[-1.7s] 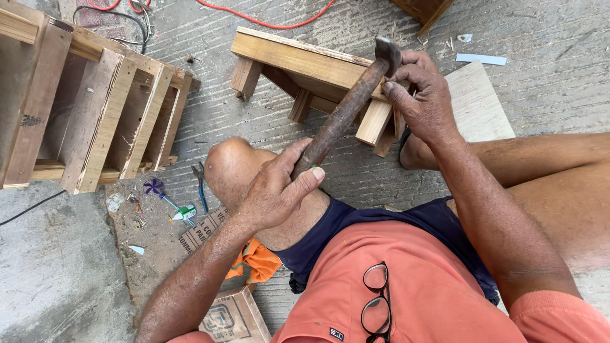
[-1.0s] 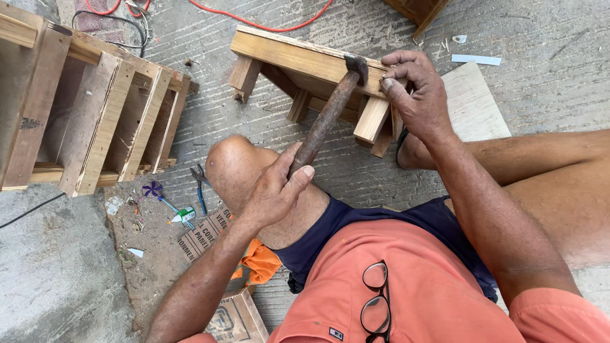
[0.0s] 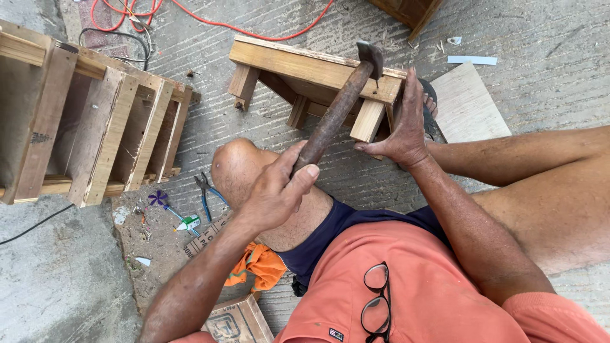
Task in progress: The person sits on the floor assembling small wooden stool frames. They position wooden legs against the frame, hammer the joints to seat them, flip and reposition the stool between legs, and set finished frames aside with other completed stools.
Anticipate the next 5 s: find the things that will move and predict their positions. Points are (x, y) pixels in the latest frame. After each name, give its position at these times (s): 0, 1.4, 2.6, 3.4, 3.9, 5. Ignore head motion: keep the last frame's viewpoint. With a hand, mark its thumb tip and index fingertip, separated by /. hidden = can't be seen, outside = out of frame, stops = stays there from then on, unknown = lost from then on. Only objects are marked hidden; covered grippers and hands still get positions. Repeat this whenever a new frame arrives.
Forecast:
hammer with wooden handle: (338, 110) (337, 122) (103, 272) (286, 98) (221, 89) hidden
left hand: (312, 171)/(310, 143) (318, 175)/(315, 165) (234, 230)/(250, 208) (284, 199)/(275, 163) (267, 195)/(243, 147) (245, 216)/(240, 216)
right hand: (353, 152)/(412, 73) (354, 155)/(410, 75) (355, 154)/(410, 78) (354, 155)/(406, 80) (357, 153)/(409, 76) (371, 127)/(410, 65)

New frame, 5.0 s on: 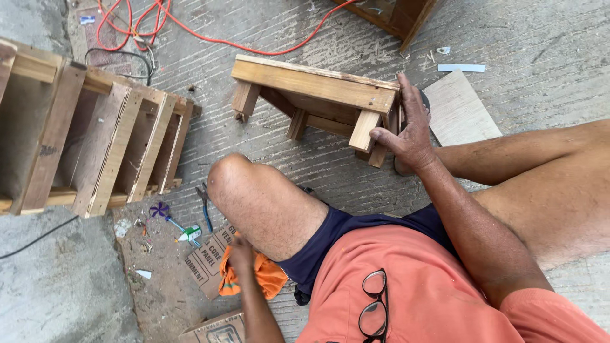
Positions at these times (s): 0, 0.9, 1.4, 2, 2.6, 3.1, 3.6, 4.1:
small wooden stool frame: (315, 98) (312, 101) (310, 105) (311, 103) (308, 83) (289, 74) (328, 58) (350, 89)
dark wooden support block: hidden hidden hidden hidden (356, 106) (316, 96) (301, 86) (306, 100)
left hand: (246, 226)/(241, 227) (359, 133)/(346, 106) (361, 134)/(347, 113) (363, 133)/(350, 112) (363, 123)/(335, 98) (329, 110)/(300, 92) (312, 99)/(277, 82) (318, 99)/(285, 89)
right hand: (368, 133)/(402, 74) (384, 126)/(393, 77) (387, 118)/(384, 90) (378, 146)/(387, 90) (396, 36)/(390, 14) (330, 53)/outside (325, 26)/outside (344, 67)/(308, 31)

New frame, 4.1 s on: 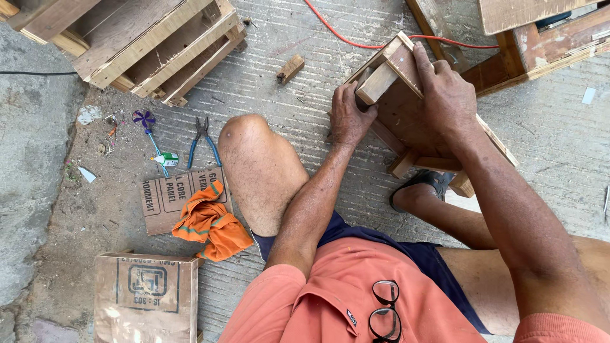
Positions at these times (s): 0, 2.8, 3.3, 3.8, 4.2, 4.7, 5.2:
hammer with wooden handle: hidden (368, 89) (368, 82) (350, 68) (305, 46) (234, 180) (234, 180)
small wooden stool frame: (419, 114) hidden hidden (432, 135) (431, 131) (435, 121) (441, 120)
dark wooden support block: (361, 101) (363, 118) (363, 118) (363, 118) (363, 118) (363, 118) (371, 127)
left hand: (376, 106)/(355, 81) (324, 132)/(325, 89) (325, 139)/(322, 96) (330, 132)/(324, 89) (275, 114)/(258, 76) (230, 140)/(220, 131) (412, 141)/(405, 102)

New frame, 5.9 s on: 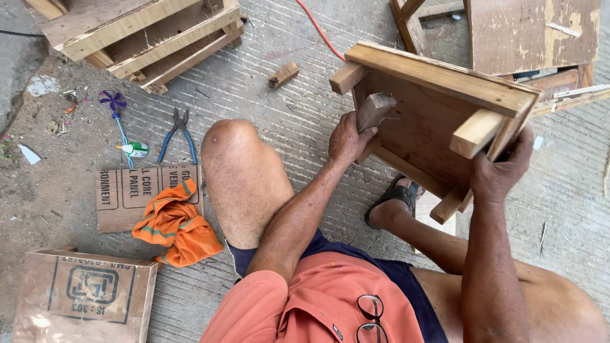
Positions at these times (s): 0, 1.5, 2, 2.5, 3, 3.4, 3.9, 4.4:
small wooden stool frame: (434, 124) (461, 129) (449, 127) (434, 138) (426, 143) (424, 141) (405, 131) (408, 133)
dark wooden support block: (372, 116) (372, 137) (371, 138) (362, 143) (353, 149) (356, 154) stops
left hand: (376, 131)/(358, 117) (382, 121)/(366, 109) (380, 118)/(361, 107) (388, 135)/(374, 117) (400, 146)/(387, 127) (404, 150)/(392, 129) (411, 144)/(398, 122) (409, 141)/(396, 124)
right hand: (487, 146)/(514, 126) (501, 193)/(542, 160) (506, 169)/(529, 148) (458, 159)/(485, 147) (455, 172)/(481, 156) (538, 181)/(563, 160) (432, 125)/(446, 87) (451, 125)/(446, 79)

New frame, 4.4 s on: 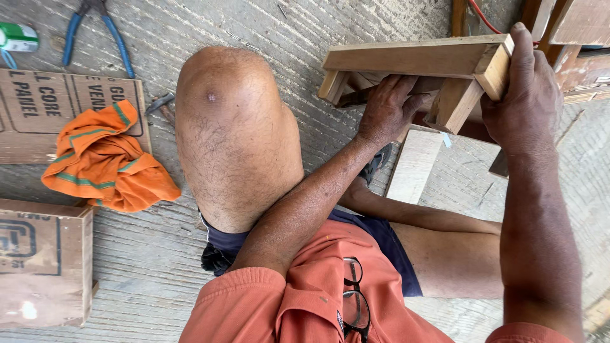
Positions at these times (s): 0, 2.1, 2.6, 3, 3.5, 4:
small wooden stool frame: (434, 91) (474, 152) (473, 143) (471, 137) (469, 129) (483, 143)
dark wooden support block: (362, 96) (372, 106) (391, 103) stops
left hand: (427, 99)/(417, 69) (397, 79)/(412, 57) (153, 48)/(150, 59) (191, 94)/(186, 85) (193, 46)/(183, 51) (482, 66)/(491, 55)
right hand: (485, 92)/(521, 34) (446, 128)/(484, 87) unknown

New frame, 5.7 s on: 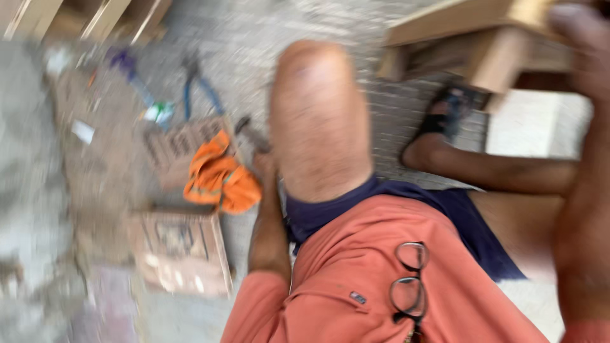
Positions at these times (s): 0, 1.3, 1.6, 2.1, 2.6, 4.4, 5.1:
hammer with wooden handle: (255, 140) (526, 64) (486, 64) (446, 68) (535, 51) (524, 66) hidden
small wooden stool frame: (496, 43) (574, 66) (594, 58) (596, 63) (570, 66) (572, 64) (569, 57)
left hand: (279, 138)/(258, 139) (384, 136)/(387, 63) (366, 140)/(362, 80) (355, 138)/(347, 102) (368, 118)/(361, 54) (369, 134)/(352, 96) (306, 231)/(303, 214)
right hand: (550, 18)/(556, 20) (477, 16)/(484, 14) (477, 20)/outside (465, 49)/outside (459, 41)/outside (455, 52)/(504, 5) (456, 48)/outside

